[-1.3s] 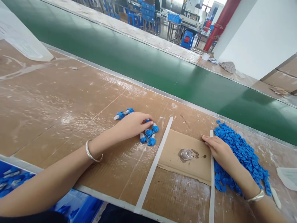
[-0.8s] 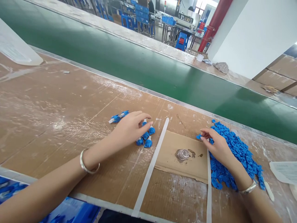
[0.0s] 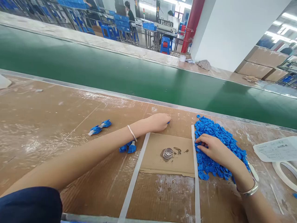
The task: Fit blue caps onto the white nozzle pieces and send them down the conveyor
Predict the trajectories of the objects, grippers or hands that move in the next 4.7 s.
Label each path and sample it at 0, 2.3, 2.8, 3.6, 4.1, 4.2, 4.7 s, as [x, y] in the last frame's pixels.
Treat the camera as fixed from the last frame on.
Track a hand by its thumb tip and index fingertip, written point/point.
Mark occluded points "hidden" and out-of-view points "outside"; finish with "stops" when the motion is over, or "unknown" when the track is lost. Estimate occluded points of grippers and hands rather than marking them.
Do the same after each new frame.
blue and white nozzle piece: [134, 136] [134, 136] [133, 136] [166, 151] [165, 152] [164, 152] [138, 131]
blue cap: hidden [187, 143] [173, 152] [174, 149] [172, 152] [170, 153] hidden
left hand: [165, 123]/[166, 126] [110, 153]/[120, 144] [124, 135]/[133, 135] [167, 158]/[167, 140] [169, 158]/[167, 142] [169, 159]/[166, 143] [139, 134]/[141, 130]
right hand: [200, 145]/[195, 145] [187, 152]/[183, 140] [176, 156]/[169, 144] [177, 155]/[177, 142] [172, 158]/[169, 150] [173, 159]/[166, 154] [190, 142]/[183, 136]

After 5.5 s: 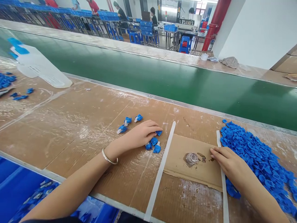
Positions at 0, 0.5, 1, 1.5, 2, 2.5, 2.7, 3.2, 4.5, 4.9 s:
blue and white nozzle piece: [158, 133] [158, 127] [178, 163] [181, 173] [175, 171] [151, 121] [148, 120] [141, 118] stops
blue and white nozzle piece: [154, 141] [154, 141] [154, 141] [154, 141] [154, 141] [154, 141] [154, 141] [157, 137] [176, 168] [176, 173]
blue cap: hidden [213, 154] [196, 160] [186, 173] [176, 170] hidden hidden hidden hidden hidden
blue cap: hidden hidden hidden hidden hidden hidden hidden [206, 148] [192, 168] [182, 176]
left hand: [155, 132]/[162, 132] [160, 131]/[161, 128] [178, 170]/[180, 156] [181, 181]/[179, 164] [178, 180]/[173, 165] [150, 124]/[154, 123] [145, 121]/[149, 121] [158, 139]/[160, 138] [180, 177]/[182, 156] [181, 185]/[183, 162]
right hand: [217, 157]/[208, 152] [214, 158]/[206, 149] [198, 163]/[192, 152] [187, 181]/[188, 164] [182, 198]/[176, 174] [221, 138]/[217, 135] [222, 138]/[218, 137] [209, 153]/[205, 152] [194, 176]/[192, 161] [186, 181]/[182, 176]

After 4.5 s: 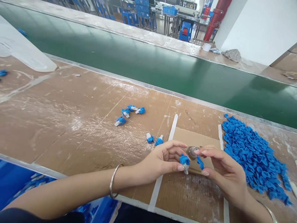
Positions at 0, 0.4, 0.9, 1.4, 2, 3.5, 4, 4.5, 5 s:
blue and white nozzle piece: [185, 163] [185, 168] [179, 146] [164, 132] [147, 116] stops
blue and white nozzle piece: [159, 141] [159, 141] [159, 141] [159, 141] [160, 141] hidden [182, 160] [186, 167] [186, 168]
blue cap: [200, 162] [189, 170] hidden hidden hidden hidden hidden hidden hidden
blue cap: hidden hidden hidden hidden [223, 140] [199, 152] [205, 159] [193, 168] [189, 170]
left hand: [186, 170]/[187, 149] [188, 179]/[188, 156] [172, 147]/[175, 143] [154, 124]/[161, 125] [158, 145]/[165, 140] unknown
right hand: [201, 170]/[201, 156] [193, 175]/[189, 170] [215, 157]/[207, 145] [231, 149]/[222, 151] [226, 142]/[223, 144] [202, 158]/[194, 149] [208, 165]/[204, 152] [194, 176]/[195, 165] [194, 174]/[188, 169]

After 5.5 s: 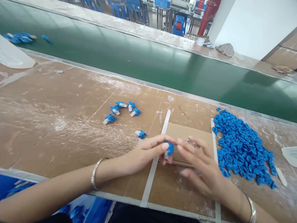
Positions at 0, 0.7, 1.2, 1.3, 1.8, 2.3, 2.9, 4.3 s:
blue and white nozzle piece: [169, 149] [127, 98] [127, 98] [127, 98] [127, 98] [127, 98] [127, 98] hidden
blue and white nozzle piece: [141, 134] [141, 134] [144, 135] [147, 132] [164, 137] [174, 156] [173, 162] hidden
blue cap: hidden hidden hidden hidden [195, 144] [193, 153] [178, 163] hidden
left hand: [169, 142]/[172, 146] [141, 125]/[143, 126] [144, 138]/[145, 139] [149, 136]/[150, 134] [169, 140]/[172, 135] [177, 165]/[178, 143] [179, 174]/[176, 152] [81, 125]/[84, 130]
right hand: [186, 165]/[180, 146] [218, 132]/[213, 130] [216, 132]/[212, 133] [216, 132]/[213, 133] [197, 148]/[192, 135] [195, 158]/[195, 141] [181, 167]/[176, 162] unknown

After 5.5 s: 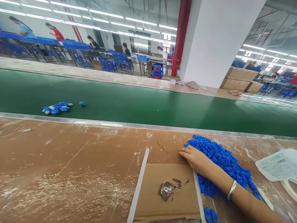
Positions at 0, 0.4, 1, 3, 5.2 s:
bunch of blue and white nozzle pieces: [57, 108] [57, 108] [57, 108] [89, 113] [90, 175]
right hand: [189, 157]/[180, 156] [194, 155]/[186, 155] [194, 153]/[191, 156] [188, 160]/[180, 160] unknown

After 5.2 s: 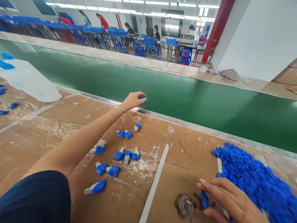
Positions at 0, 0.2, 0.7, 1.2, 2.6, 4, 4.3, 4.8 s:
blue and white nozzle piece: [144, 97] [155, 141] [165, 218] outside [157, 153] stops
blue and white nozzle piece: [136, 155] [136, 155] [136, 155] [136, 155] [137, 158] outside outside outside
blue cap: hidden [195, 218] [191, 218] outside hidden hidden hidden hidden
blue cap: hidden hidden hidden hidden [222, 166] outside outside outside
left hand: [146, 100]/[146, 99] [155, 136]/[159, 129] [173, 215]/[172, 193] outside/[178, 214] [139, 158]/[141, 155] outside/[174, 210] outside/[171, 218] outside/[165, 218]

